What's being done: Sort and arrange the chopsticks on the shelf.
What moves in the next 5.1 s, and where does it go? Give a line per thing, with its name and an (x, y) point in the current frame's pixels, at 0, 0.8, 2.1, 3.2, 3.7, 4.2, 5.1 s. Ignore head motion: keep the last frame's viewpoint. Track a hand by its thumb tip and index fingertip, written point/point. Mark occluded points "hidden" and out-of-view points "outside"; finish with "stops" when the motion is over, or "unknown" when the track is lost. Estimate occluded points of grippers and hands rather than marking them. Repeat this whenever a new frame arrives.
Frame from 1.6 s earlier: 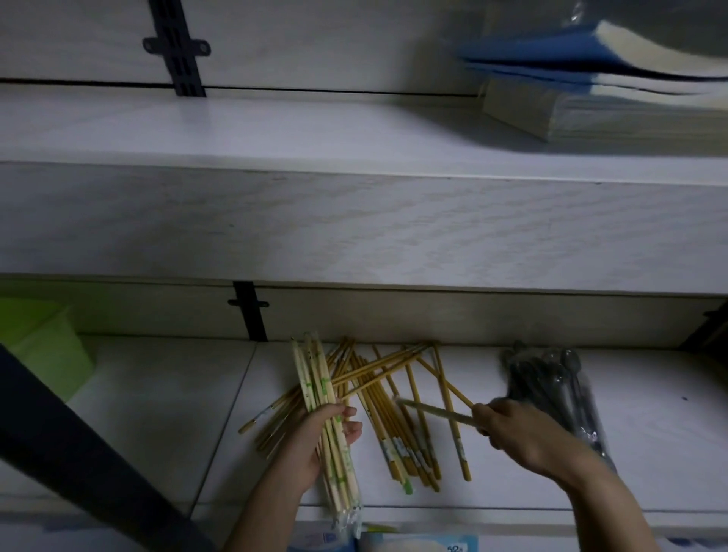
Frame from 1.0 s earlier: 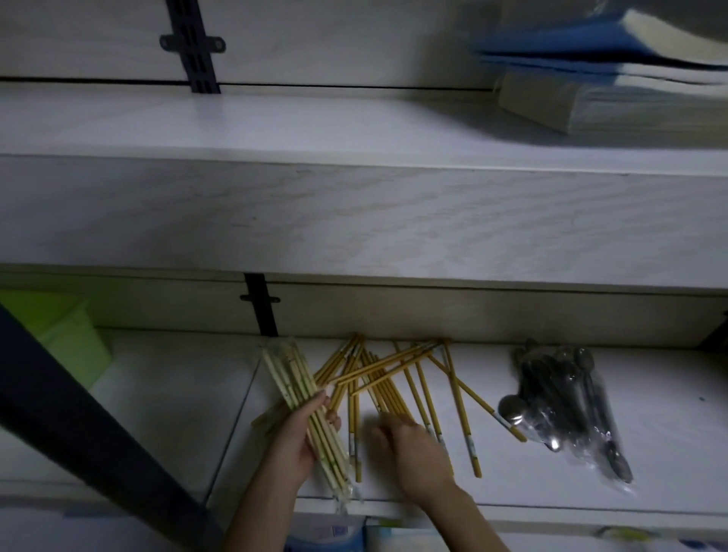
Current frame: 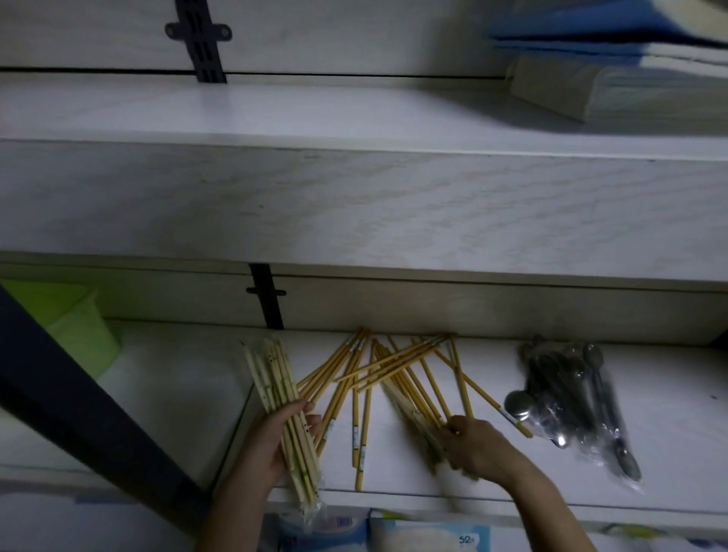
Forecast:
bundle of wrapped disposable chopsticks: (286, 427) (368, 411) (414, 401) (408, 398) (401, 405) (394, 395) (252, 415)
wrapped pair of disposable chopsticks: (419, 423) (382, 411) hidden hidden hidden hidden hidden
left hand: (310, 401)/(313, 406) (387, 384)/(392, 386) (448, 429)/(426, 372) (424, 418)/(393, 361) (431, 415)/(409, 370) (433, 419)/(403, 392) (283, 400)/(276, 409)
right hand: (431, 423)/(436, 440) (390, 409)/(392, 424) (385, 375)/(393, 366) (373, 367)/(386, 317) (350, 378)/(346, 331) (374, 311)/(371, 301) (284, 395)/(294, 395)

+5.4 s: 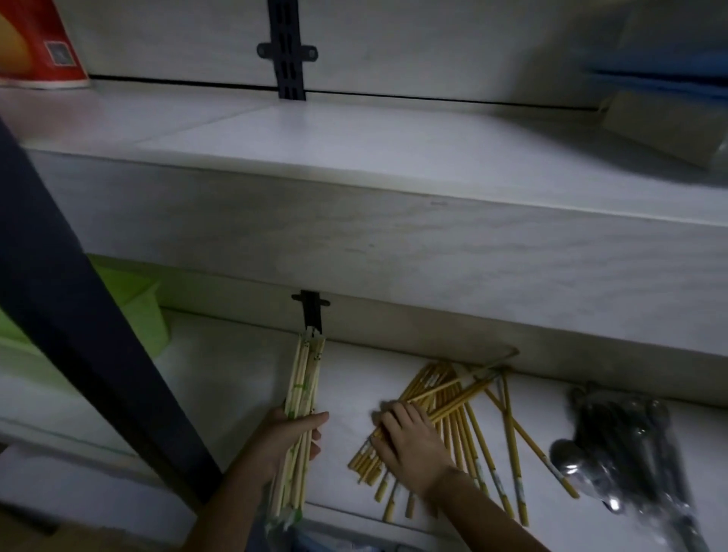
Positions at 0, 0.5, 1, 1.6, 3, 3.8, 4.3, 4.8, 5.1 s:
bundle of wrapped disposable chopsticks: (298, 430) (325, 423) (339, 417) (333, 418) (330, 416) (335, 415) (327, 413) stops
large bunch of yellow chopsticks: (441, 432) (456, 438) (456, 438) (456, 438) (456, 438) (456, 438) (451, 445) stops
small bunch of yellow chopsticks: hidden hidden (504, 448) (504, 448) (504, 448) (504, 448) (507, 445) (491, 438) (486, 437)
left hand: (329, 416)/(322, 422) (355, 410)/(346, 416) (355, 394)/(344, 404) (335, 406)/(339, 398) (310, 418)/(310, 388) (338, 414)/(347, 394) (453, 399)/(452, 391) (471, 427)/(469, 431) (481, 440)/(472, 452)
right hand: (370, 436)/(374, 425) (381, 428)/(379, 408) (346, 413)/(345, 402) (334, 436)/(342, 405) (333, 430)/(343, 393) (387, 429)/(380, 413) (501, 445)/(510, 445) (488, 411)/(498, 431) (482, 413)/(484, 426)

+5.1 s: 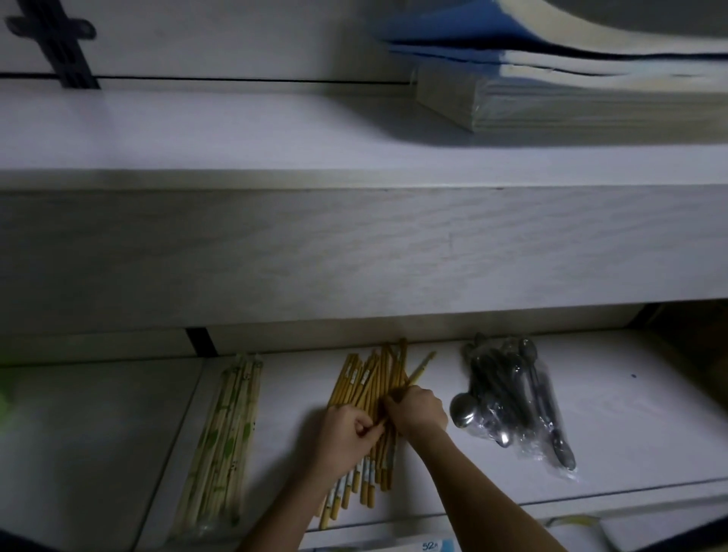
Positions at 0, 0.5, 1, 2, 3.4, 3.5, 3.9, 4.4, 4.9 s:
large bunch of yellow chopsticks: (366, 430) (356, 433) (356, 440) (347, 438) stops
small bunch of yellow chopsticks: (394, 412) (421, 410) (381, 436) (259, 436) (249, 449) (248, 447) (247, 451) (251, 449) (251, 439)
single yellow chopstick: hidden hidden hidden hidden (364, 383) (360, 397) (345, 423) (344, 425) (356, 434)
left hand: (383, 419)/(377, 432) (343, 393)/(351, 394) (352, 419)/(370, 411) (286, 431)/(295, 436) (271, 443)/(281, 450) (272, 441)/(281, 448) (270, 446)/(278, 452) (276, 446)/(283, 454) (276, 437)/(286, 437)
right hand: (386, 390)/(392, 401) (405, 392)/(395, 405) (390, 396)/(373, 434) (353, 399)/(341, 400) (348, 382)/(350, 390) (342, 400)/(345, 410) (330, 437)/(339, 434) (329, 432)/(338, 431) (328, 420)/(333, 437)

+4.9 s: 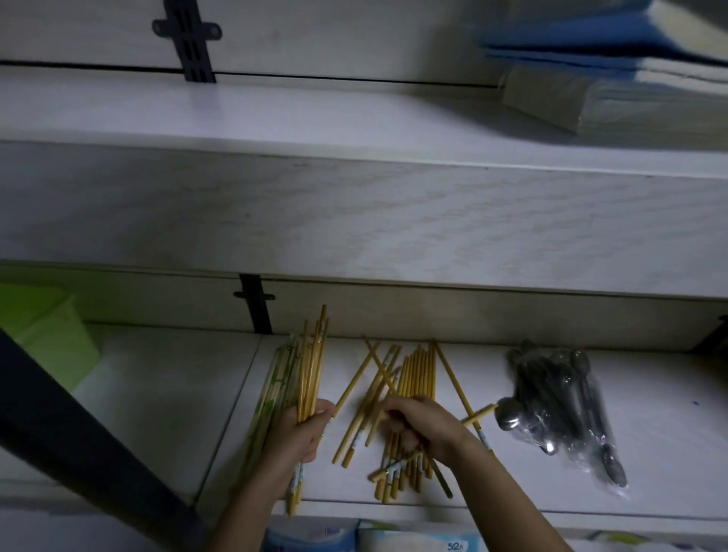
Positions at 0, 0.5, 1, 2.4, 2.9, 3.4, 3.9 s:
small bunch of yellow chopsticks: (307, 410) (350, 398) (347, 405) (351, 431) (321, 416) (301, 415) (276, 426)
single yellow chopstick: (407, 418) (431, 433) (401, 386) (382, 355) (370, 368) hidden hidden
left hand: (330, 411)/(338, 412) (381, 422)/(380, 399) (364, 390)/(375, 411) (368, 435)/(377, 443) (335, 392)/(356, 397) (315, 394)/(325, 390) (288, 404)/(304, 397)
right hand: (380, 402)/(385, 417) (403, 408)/(412, 416) (401, 380)/(375, 379) (392, 297)/(388, 304) (384, 396)/(374, 376) (360, 453)/(333, 426) (341, 364)/(354, 373)

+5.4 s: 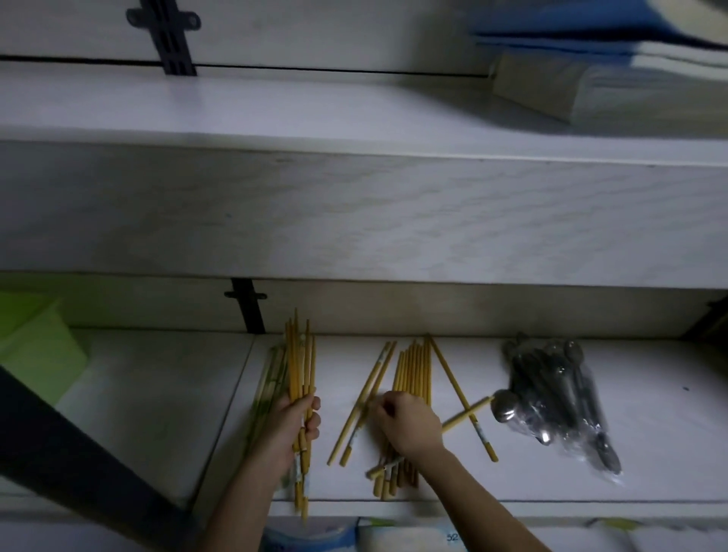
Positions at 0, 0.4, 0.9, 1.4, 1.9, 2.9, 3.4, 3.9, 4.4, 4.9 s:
large bunch of yellow chopsticks: (406, 415) (406, 415) (406, 415) (406, 415) (406, 415) (413, 414) (397, 407) (415, 401) (395, 399) (393, 386)
small bunch of yellow chopsticks: (301, 412) (288, 417) (303, 392) (344, 392) (338, 405) (364, 409) (328, 415) (338, 420) (374, 397) (382, 390)
single yellow chopstick: (358, 403) (355, 402) (380, 369) (381, 366) hidden hidden hidden hidden hidden hidden
left hand: (315, 393)/(320, 393) (303, 399)/(310, 399) (318, 374)/(330, 384) (359, 383)/(371, 385) (349, 390)/(353, 395) (373, 395)/(368, 398) (336, 398)/(340, 403) (355, 402)/(360, 401) (389, 366)/(399, 369) (405, 356)/(400, 348)
right hand: (369, 397)/(373, 415) (342, 400)/(356, 404) (403, 368)/(396, 370) (383, 343)/(384, 342) (441, 405)/(464, 430) (401, 399)/(440, 384) (369, 411)/(412, 386) (396, 397)/(401, 409) (383, 385)/(386, 376) (382, 386)/(393, 369)

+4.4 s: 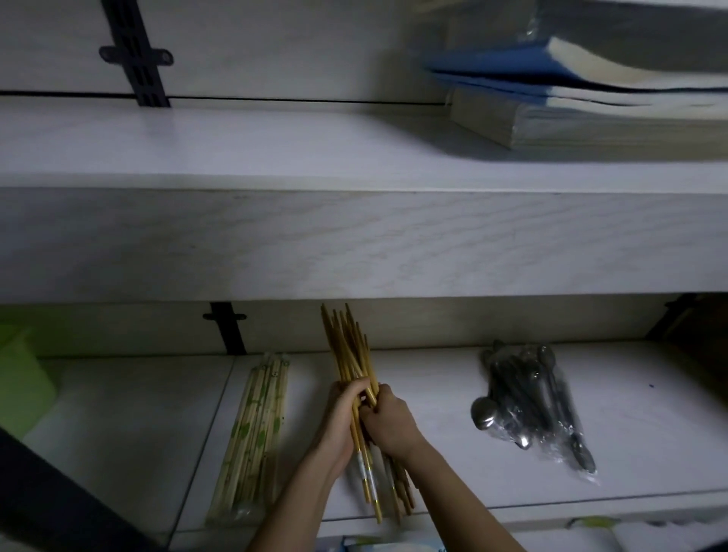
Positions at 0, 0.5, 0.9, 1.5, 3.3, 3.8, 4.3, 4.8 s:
large bunch of yellow chopsticks: (373, 412) (369, 399) (377, 387) (375, 405) (367, 428) (364, 428) stops
small bunch of yellow chopsticks: (355, 412) (362, 404) (372, 387) (371, 402) (363, 428) (362, 429) stops
left hand: (369, 380)/(379, 383) (383, 369)/(378, 362) (392, 360)/(405, 356) (392, 354)/(390, 352) unknown
right hand: (364, 399)/(367, 391) (362, 400)/(373, 383) (343, 373)/(357, 325) (335, 369)/(355, 384) (368, 407)/(358, 412) (368, 401)/(364, 398) (371, 407)/(378, 394) (369, 416)/(374, 395)

